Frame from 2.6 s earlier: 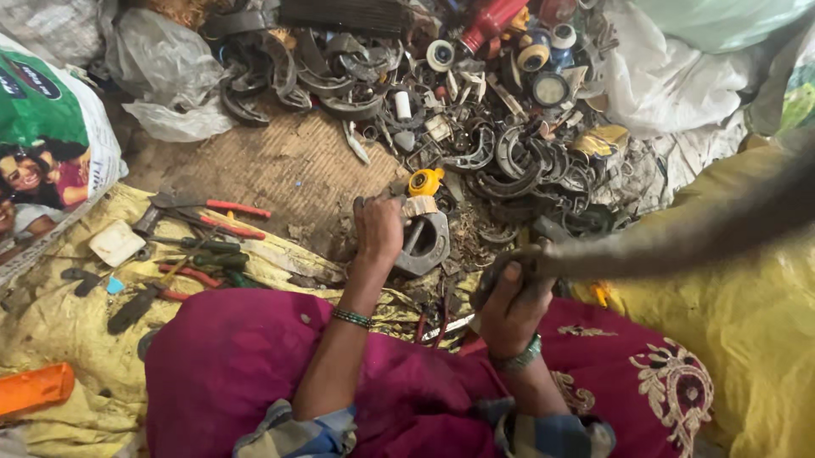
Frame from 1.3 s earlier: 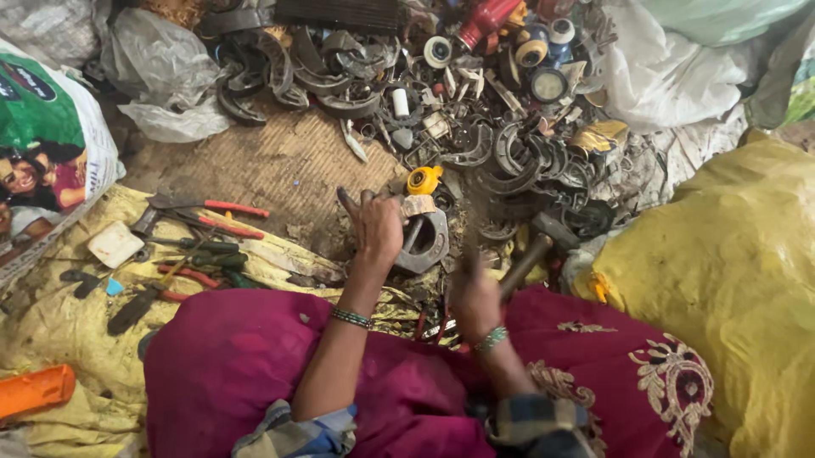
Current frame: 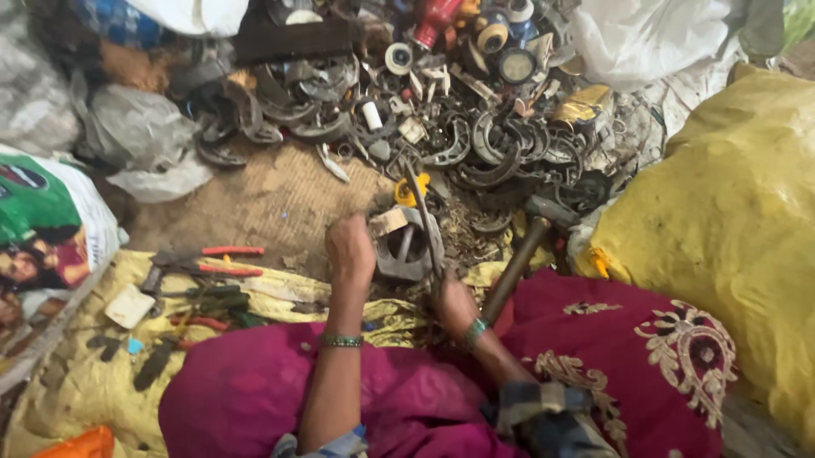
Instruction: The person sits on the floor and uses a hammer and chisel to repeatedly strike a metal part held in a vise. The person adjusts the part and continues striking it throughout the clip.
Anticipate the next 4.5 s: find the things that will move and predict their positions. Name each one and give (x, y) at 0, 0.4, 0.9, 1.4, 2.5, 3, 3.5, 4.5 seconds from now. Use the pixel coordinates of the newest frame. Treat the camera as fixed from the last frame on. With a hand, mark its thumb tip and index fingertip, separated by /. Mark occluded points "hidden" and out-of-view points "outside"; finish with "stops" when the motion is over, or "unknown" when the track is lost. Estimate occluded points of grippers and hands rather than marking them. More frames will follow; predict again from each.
long curved machete blade: (425, 223) (445, 228) (437, 236) (435, 237) (435, 232) (433, 229) (457, 195) (509, 200)
curved metal brake shoe with tan lining: (385, 223) (389, 226) (357, 219) (365, 213) (369, 201) (373, 203) stops
left hand: (364, 221)/(366, 223) (386, 234)/(386, 211) (361, 210)/(342, 192) (348, 204)/(342, 199) (356, 200)/(356, 199) (360, 201)/(360, 201) (372, 208)/(370, 203) (365, 206)/(365, 205)
right hand: (437, 278)/(446, 270) (435, 272)/(437, 282) (417, 283)/(419, 293) (413, 283)/(414, 286) (411, 275)/(413, 279) (413, 273)/(417, 282) (428, 278)/(442, 261) (440, 287)/(455, 270)

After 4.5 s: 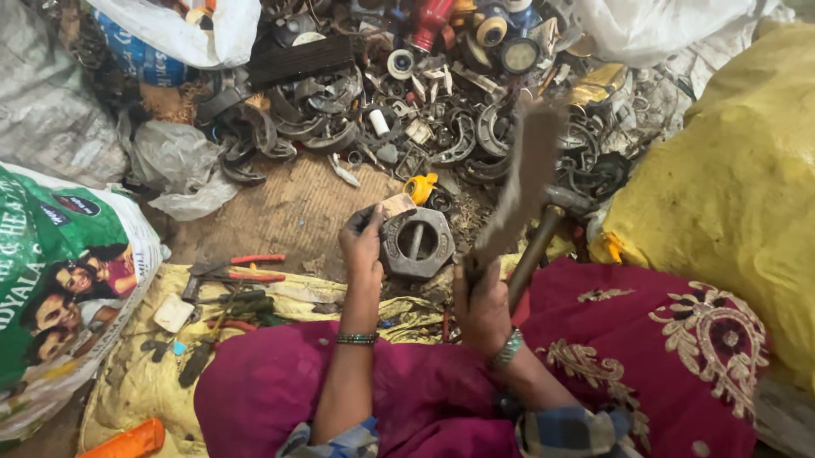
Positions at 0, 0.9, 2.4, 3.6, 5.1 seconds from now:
long curved machete blade: (520, 191) (442, 208) (474, 192) (446, 218) (440, 231)
curved metal brake shoe with tan lining: (392, 207) (402, 208) (409, 205) (387, 206) (390, 219)
left hand: (381, 209)/(381, 209) (392, 211)/(391, 207) (402, 210)/(401, 203) (377, 208)/(374, 206) (373, 210)/(366, 208)
right hand: (456, 283)/(471, 266) (449, 284)/(463, 271) (460, 276)/(469, 262) (458, 283)/(466, 269) (447, 289)/(454, 285)

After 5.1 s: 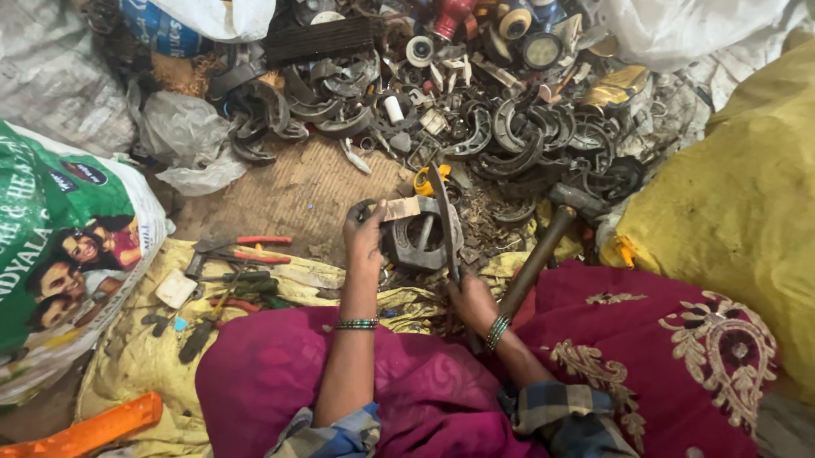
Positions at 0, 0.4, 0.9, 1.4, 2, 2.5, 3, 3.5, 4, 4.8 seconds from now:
long curved machete blade: (446, 224) (439, 222) (428, 219) (424, 215) (416, 199) (405, 204) (401, 225) (409, 218) (414, 196) (414, 214)
curved metal brake shoe with tan lining: (397, 209) (387, 212) (394, 226) (401, 233) (387, 231) (392, 233) (391, 234) (392, 232) (399, 233) (399, 233)
left hand: (381, 198)/(374, 196) (371, 207)/(365, 196) (387, 241)/(379, 228) (380, 252)/(382, 245) (388, 254)/(385, 256) (396, 259)/(396, 263) (397, 258)/(398, 265) (396, 260)/(398, 265) stops
right hand: (449, 282)/(457, 279) (441, 284)/(451, 275) (424, 277)/(439, 273) (422, 273)/(433, 268) (428, 271)/(438, 251) (432, 278)/(438, 265) (430, 278)/(436, 263) (432, 278)/(441, 265) (436, 274)/(445, 262) (438, 274)/(445, 264)

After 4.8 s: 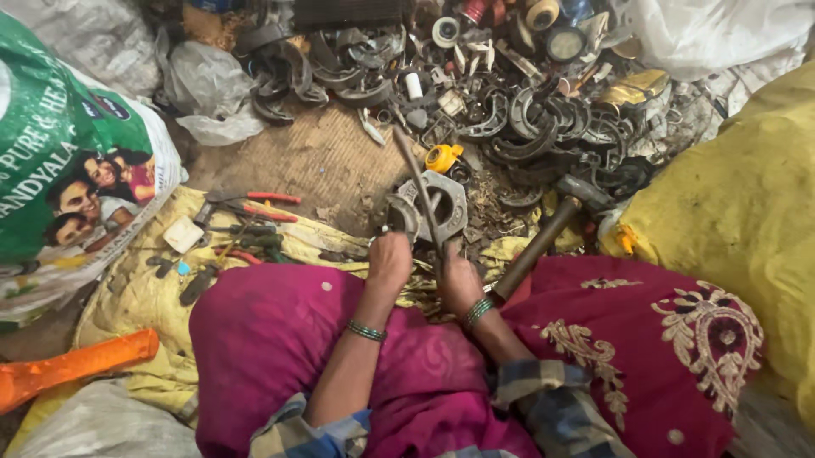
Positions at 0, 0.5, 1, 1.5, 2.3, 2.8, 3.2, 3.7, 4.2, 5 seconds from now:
long curved machete blade: (422, 193) (427, 176) (447, 166) (474, 164) (431, 164) (454, 150) (436, 161) (423, 187) (432, 191) (508, 145)
curved metal brake shoe with tan lining: (405, 212) (406, 215) (406, 216) (408, 217) (405, 219) (406, 221) (404, 220) (403, 220) (404, 176) (415, 175)
left hand: (403, 243)/(404, 248) (403, 244)/(404, 250) (402, 248)/(403, 253) (402, 247)/(403, 253) (395, 247)/(397, 253) (396, 246)/(397, 251) (392, 249)/(394, 254) (386, 239)/(387, 240) (394, 172)/(398, 171) (405, 174)/(409, 171)
right hand: (439, 254)/(447, 245) (439, 255)/(451, 245) (443, 254)/(453, 242) (447, 251)/(457, 239) (437, 251)/(448, 243) (443, 248)/(453, 235) (438, 252)/(448, 242) (433, 260)/(443, 253) (430, 257)/(440, 251) (473, 244)/(482, 223)

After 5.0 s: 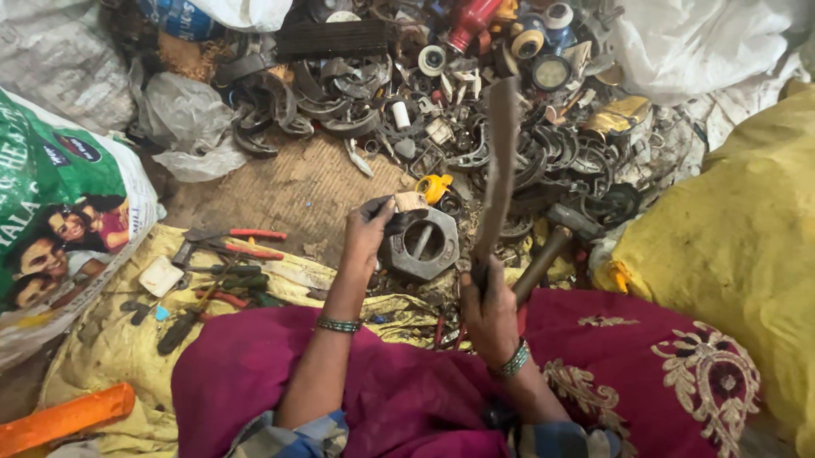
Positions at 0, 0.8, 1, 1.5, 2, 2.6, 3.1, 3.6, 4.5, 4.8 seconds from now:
long curved machete blade: (498, 178) (460, 259) (474, 203) (463, 221) (450, 233) (472, 198) (464, 213) (458, 232) (438, 218) (454, 221)
left hand: (393, 203)/(397, 198) (405, 206)/(408, 199) (402, 201)/(405, 196) (400, 203)/(401, 201) (398, 207)/(401, 204) (400, 208)/(402, 206) (392, 209)/(393, 204) (386, 207)/(387, 205) (374, 200)/(377, 204) (379, 201)/(382, 197)
right hand: (465, 278)/(474, 257) (460, 294)/(469, 274) (467, 295)/(478, 272) (462, 292)/(470, 283) (447, 299)/(466, 277) (465, 287)/(475, 275) (454, 286)/(465, 272) (451, 293)/(460, 281) (438, 296)/(449, 281) (444, 292)/(450, 280)

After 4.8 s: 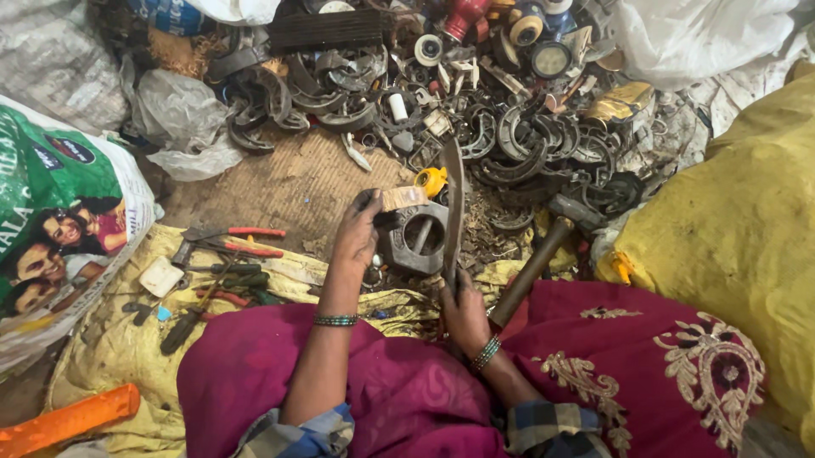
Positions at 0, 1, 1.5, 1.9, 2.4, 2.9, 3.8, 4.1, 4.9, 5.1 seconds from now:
long curved machete blade: (455, 214) (449, 235) (443, 233) (438, 233) (437, 201) (452, 219) (536, 236) (502, 158) (449, 244) (494, 191)
curved metal brake shoe with tan lining: (399, 198) (410, 210) (398, 214) (399, 211) (407, 208) stops
left hand: (378, 195)/(381, 191) (388, 202)/(394, 205) (376, 204)/(373, 200) (390, 223)/(382, 198) (404, 227)/(389, 207) (404, 225)/(400, 202) (401, 225)/(395, 205) (400, 222)/(396, 204) (396, 223)/(391, 206) (388, 218)/(385, 208)
right hand: (445, 285)/(451, 273) (429, 289)/(431, 292) (421, 289)/(426, 290) (416, 291)/(420, 293) (426, 283)/(443, 259) (452, 280)/(462, 260) (466, 277)/(477, 267) (475, 270)/(492, 257) (457, 275)/(467, 264) (470, 278)/(488, 263)

